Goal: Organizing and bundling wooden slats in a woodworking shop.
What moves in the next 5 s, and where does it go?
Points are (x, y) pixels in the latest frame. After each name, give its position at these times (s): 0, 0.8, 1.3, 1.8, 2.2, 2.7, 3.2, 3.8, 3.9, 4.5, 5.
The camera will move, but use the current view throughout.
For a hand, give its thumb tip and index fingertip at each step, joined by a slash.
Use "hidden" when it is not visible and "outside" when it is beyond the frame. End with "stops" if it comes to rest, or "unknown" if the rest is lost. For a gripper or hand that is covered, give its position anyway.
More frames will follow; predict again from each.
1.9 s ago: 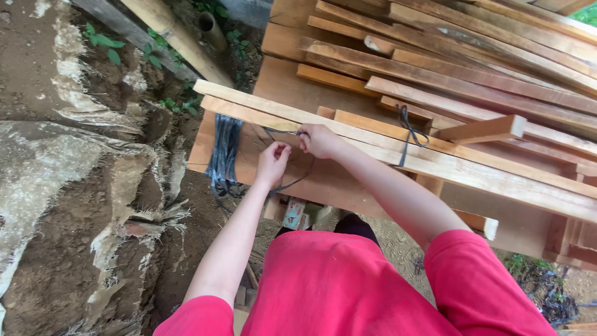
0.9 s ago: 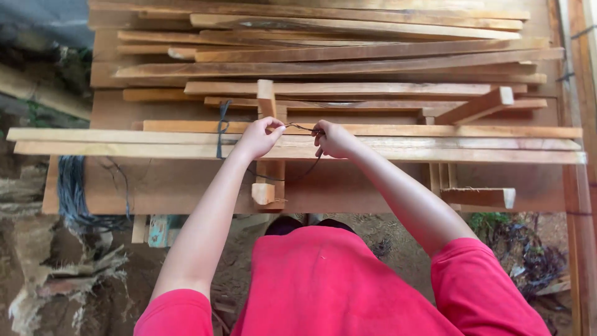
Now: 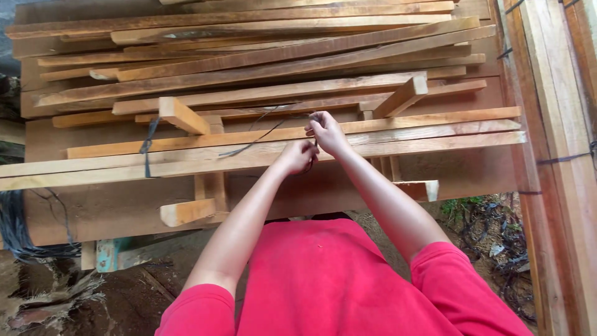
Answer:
black plastic twine strip: (303, 135) (310, 198) (320, 187) (312, 182) (318, 187) (311, 218) (313, 208) (330, 126) (327, 126) (318, 124) (320, 125)
left hand: (317, 151)/(317, 155) (267, 209)/(281, 213) (317, 192)/(315, 178) (311, 184)/(309, 186) (325, 189)/(321, 191) (306, 123)/(305, 124) (333, 132)/(321, 140) (333, 132)/(330, 140) (328, 128)/(327, 140) (322, 122)/(319, 130) (324, 125)/(321, 129)
right hand: (312, 122)/(310, 117) (330, 183)/(330, 185) (329, 184)/(327, 182) (327, 181)/(330, 187) (328, 180)/(327, 181) (324, 194)/(321, 196) (313, 202)/(316, 208) (311, 172)/(313, 174) (314, 175)/(316, 179) (325, 163)/(322, 176) (326, 156)/(325, 175)

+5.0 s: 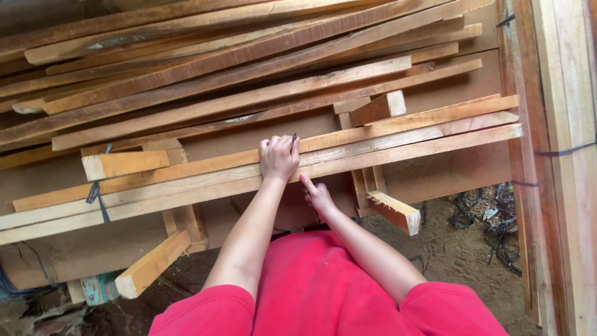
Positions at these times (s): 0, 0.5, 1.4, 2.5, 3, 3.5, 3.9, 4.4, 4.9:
black plastic twine strip: (294, 139) (297, 152) (294, 128) (287, 121) (292, 137) (287, 132) (296, 131) (300, 163) (294, 154)
left hand: (297, 140)/(295, 142) (298, 148)/(297, 143) (299, 132)/(296, 142) (295, 129)/(299, 140) (295, 139)/(292, 143) (281, 114)/(289, 131) (302, 128)/(306, 146) (294, 139)/(304, 153) (287, 135)/(295, 154)
right hand: (303, 174)/(305, 192) (300, 178)/(305, 196) (303, 177)/(310, 196) (299, 175)/(305, 196) (303, 179)/(303, 193) (305, 186)/(305, 192) (306, 189)/(305, 194) (306, 152)/(308, 160) (307, 158)/(306, 156)

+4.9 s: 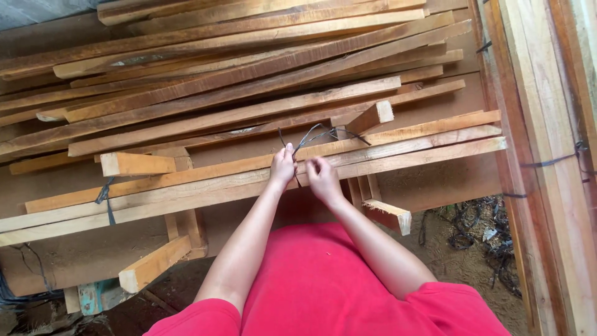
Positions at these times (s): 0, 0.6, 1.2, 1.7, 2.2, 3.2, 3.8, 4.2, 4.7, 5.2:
black plastic twine strip: (296, 161) (304, 160) (299, 154) (293, 152) (301, 153) (299, 152) (296, 148) (309, 147) (306, 144) (302, 143)
left hand: (290, 144)/(296, 162) (289, 131)/(296, 143) (292, 140)/(295, 149) (288, 137)/(297, 147) (276, 128)/(282, 135) (278, 110)/(286, 119) (298, 128)/(304, 138) (291, 115)/(298, 116) (305, 130)/(306, 142) (302, 125)/(306, 132)
right hand: (308, 164)/(307, 163) (301, 170)/(298, 174) (292, 134)/(292, 135) (296, 160)/(297, 159) (303, 156)/(301, 155) (298, 156)/(296, 155) (298, 152)/(297, 151) (313, 152)/(309, 152) (308, 143)/(304, 144) (300, 146)/(296, 148)

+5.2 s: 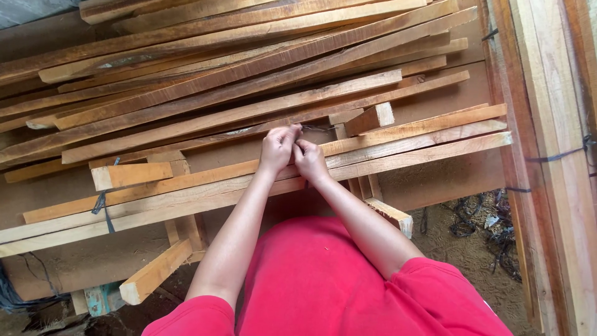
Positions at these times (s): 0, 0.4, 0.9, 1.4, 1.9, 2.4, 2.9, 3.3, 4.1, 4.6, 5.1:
left hand: (296, 127)/(301, 134) (294, 134)/(295, 146) (298, 136)/(297, 141) (299, 133)/(298, 133) (298, 146)/(299, 143) (294, 145)/(295, 143) (297, 144)/(297, 143) (296, 142)/(295, 141) (292, 141)/(289, 150) (296, 144)/(294, 152) (294, 140)/(294, 148)
right hand: (295, 147)/(290, 149) (295, 141)/(289, 146) (298, 141)/(290, 148) (297, 140)/(290, 146) (305, 137)/(301, 141) (299, 149)/(295, 141) (299, 154)/(300, 159) (301, 156)/(297, 152) (300, 171)/(299, 174) (293, 159)/(296, 164) (293, 158)/(295, 166)

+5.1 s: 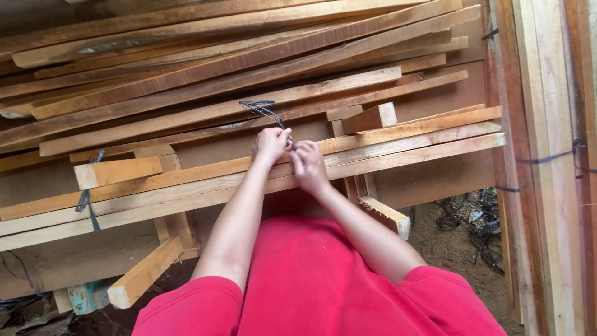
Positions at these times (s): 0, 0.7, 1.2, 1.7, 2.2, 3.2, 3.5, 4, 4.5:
left hand: (290, 133)/(290, 141) (289, 129)/(289, 138) (290, 131)/(295, 137) (288, 127)/(294, 141) (284, 121)/(289, 133) (286, 129)/(290, 135) (284, 124)/(290, 132) (286, 120)/(292, 130) (284, 115)/(289, 123)
right hand: (291, 153)/(292, 161) (291, 137)/(288, 149) (288, 164)/(291, 171) (289, 161)/(293, 171) (288, 168)/(292, 174) (290, 166)/(298, 174) (289, 167)/(296, 172) (290, 167)/(297, 173) (291, 133)/(290, 133)

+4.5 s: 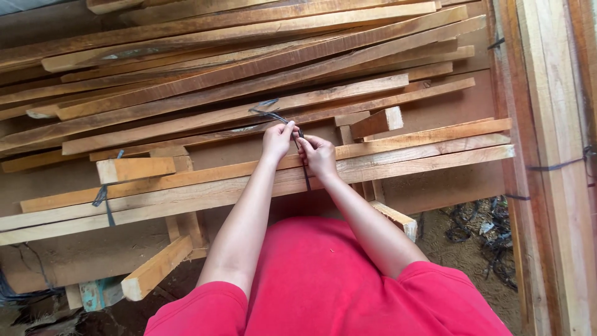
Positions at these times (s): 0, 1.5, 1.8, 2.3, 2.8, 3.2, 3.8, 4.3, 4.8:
left hand: (293, 123)/(297, 131) (288, 151)/(290, 149) (296, 148)/(297, 144) (294, 146)/(297, 145) (297, 147)/(298, 146) (297, 145)/(298, 145) stops
right hand: (299, 140)/(298, 140) (299, 142)/(296, 145) (300, 143)/(298, 142) (300, 147)/(294, 143) (304, 150)/(304, 153) (302, 148)/(301, 148) (303, 147)/(303, 139) (297, 159)/(303, 148) (306, 151)/(310, 154)

